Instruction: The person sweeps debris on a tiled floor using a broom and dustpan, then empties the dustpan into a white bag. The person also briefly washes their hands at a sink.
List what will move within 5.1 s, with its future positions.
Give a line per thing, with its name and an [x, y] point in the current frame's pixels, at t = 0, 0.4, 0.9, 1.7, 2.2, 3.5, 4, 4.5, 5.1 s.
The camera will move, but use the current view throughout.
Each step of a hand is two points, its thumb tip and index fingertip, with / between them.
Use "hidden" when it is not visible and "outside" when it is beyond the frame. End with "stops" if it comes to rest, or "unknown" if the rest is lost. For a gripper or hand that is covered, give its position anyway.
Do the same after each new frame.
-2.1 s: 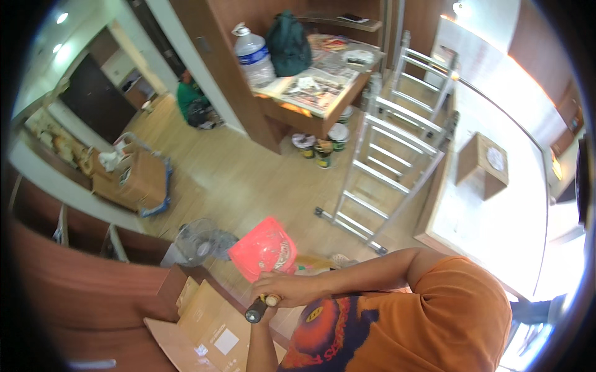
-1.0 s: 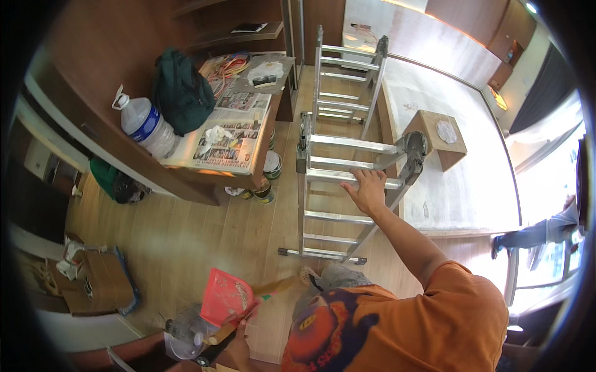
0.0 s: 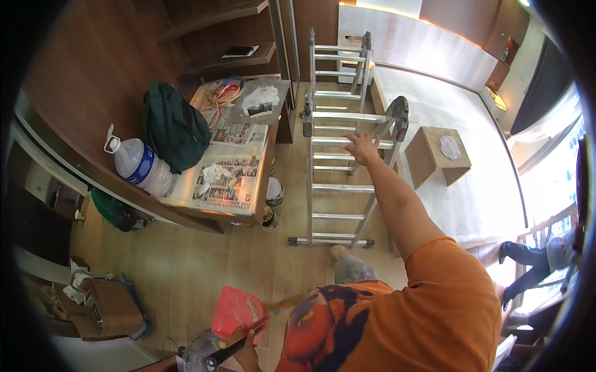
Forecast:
red dustpan with long black handle: [237, 314] [252, 301] [267, 296] [177, 318] [118, 281] [39, 250] [41, 252] [47, 259] [53, 272]
broom with red and wooden handle: [265, 318] [275, 306] [285, 291] [210, 307] [144, 258] [59, 223] [50, 243] [48, 246] [46, 257]
aluminium folding ladder: [346, 166] [343, 121] [341, 112] [266, 154] [266, 154] hidden hidden hidden hidden
left hand: [252, 332]/[242, 326] [254, 307]/[248, 310] [263, 310]/[256, 314] [212, 313]/[203, 308] [132, 282]/[130, 280] [41, 253]/[41, 256] [41, 241]/[41, 243] [46, 266]/[46, 270] [78, 302]/[81, 304]
right hand: [343, 146]/[346, 136] [338, 109]/[341, 103] [339, 103]/[342, 97] [216, 312]/[200, 311] [145, 272]/[143, 273] [58, 230]/[59, 231] [50, 248]/[49, 247] [46, 247]/[46, 247] [45, 257]/[46, 257]

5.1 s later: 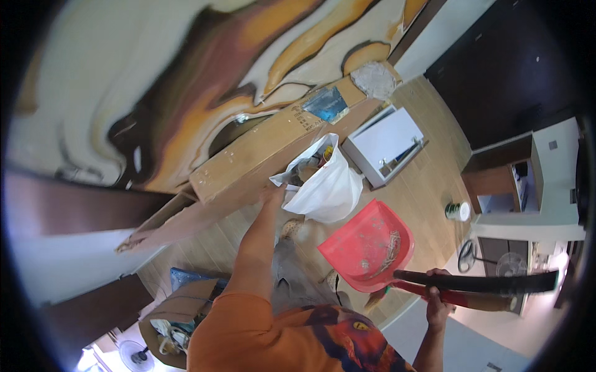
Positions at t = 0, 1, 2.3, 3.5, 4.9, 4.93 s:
red dustpan with long black handle: [370, 248] [368, 220] [359, 224] [347, 218] [429, 316] [427, 317]
broom with red and wooden handle: [428, 293] [468, 273] [457, 255] [410, 225] [464, 340] [461, 342]
white sack: [321, 184] [340, 182] [319, 189] [325, 196] [308, 185] [307, 186]
left hand: [282, 182]/[272, 188] [296, 190]/[294, 191] [287, 177]/[282, 180] [278, 181]/[276, 182] [288, 206]/[293, 208] [286, 208]/[292, 210]
right hand: [431, 290]/[438, 273] [458, 265]/[461, 246] [446, 244]/[447, 230] [408, 188]/[405, 196] [482, 325]/[487, 316] [479, 327]/[484, 318]

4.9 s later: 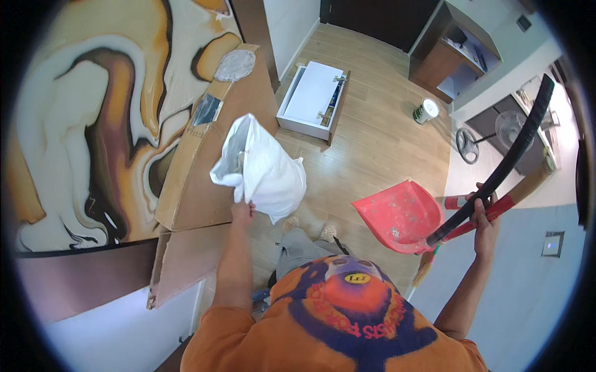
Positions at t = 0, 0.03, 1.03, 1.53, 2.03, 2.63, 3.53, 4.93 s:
red dustpan with long black handle: [402, 218] [402, 220] [339, 185] [352, 184] [325, 218] [248, 265] [225, 245] hidden
broom with red and wooden handle: [470, 224] [468, 228] [376, 215] [351, 212] [386, 223] [302, 252] [225, 254] hidden
white sack: [261, 172] [261, 172] [260, 188] [255, 188] stops
left hand: [242, 196]/[248, 196] [243, 199]/[249, 198] [246, 204]/[240, 203] [337, 174]/[331, 171] [271, 253]/[274, 254] [232, 276]/[233, 272] [217, 249]/[211, 241] [308, 216]/[307, 214]
right hand: [479, 194]/[481, 181] [477, 199]/[479, 186] [367, 195]/[371, 188] [340, 212]/[342, 195] [387, 207]/[386, 209] [296, 254]/[302, 253] [221, 253]/[223, 244] [423, 234]/[422, 229]

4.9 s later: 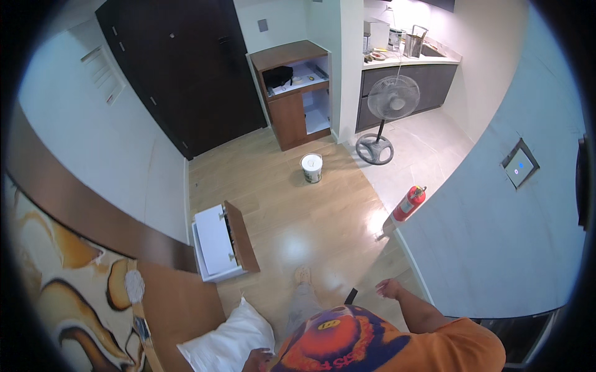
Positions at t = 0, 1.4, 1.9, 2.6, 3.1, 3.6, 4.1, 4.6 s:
left hand: [269, 352]/[270, 350] [319, 167]/[320, 169] [388, 132]/[389, 135] [428, 106]/[426, 109] [442, 86]/[442, 89] [441, 65]/[440, 66] [433, 58]/[432, 58] [427, 49]/[426, 50]
right hand: [381, 291]/[377, 287] [420, 155]/[419, 154] [440, 195]/[438, 198] [470, 129]/[469, 128] [477, 132]/[476, 131] [468, 110]/[468, 110] [433, 49]/[432, 51] [412, 41]/[412, 42]

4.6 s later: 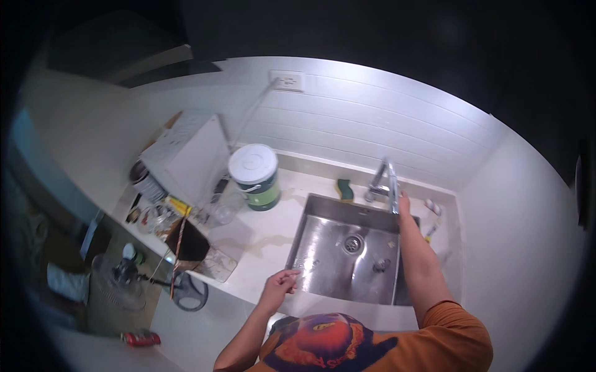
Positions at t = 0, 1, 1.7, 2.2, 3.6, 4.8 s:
left hand: [295, 277]/[300, 273] [396, 228]/[396, 226] [378, 214]/[386, 218] [380, 215]/[372, 214] [378, 239]/[379, 242] [311, 359]/[315, 350]
right hand: [394, 191]/[401, 190] [397, 220]/[387, 215] [384, 213]/[375, 208] [380, 217]/[368, 215] [388, 203]/[383, 194] [305, 335]/[296, 334]

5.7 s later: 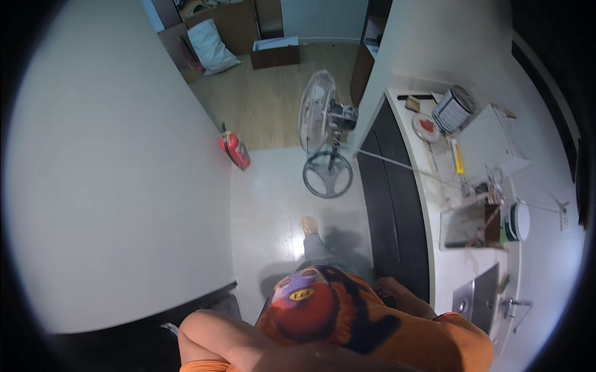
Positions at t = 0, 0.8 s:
right hand: [376, 284]/[375, 284] [332, 87]/[324, 74]

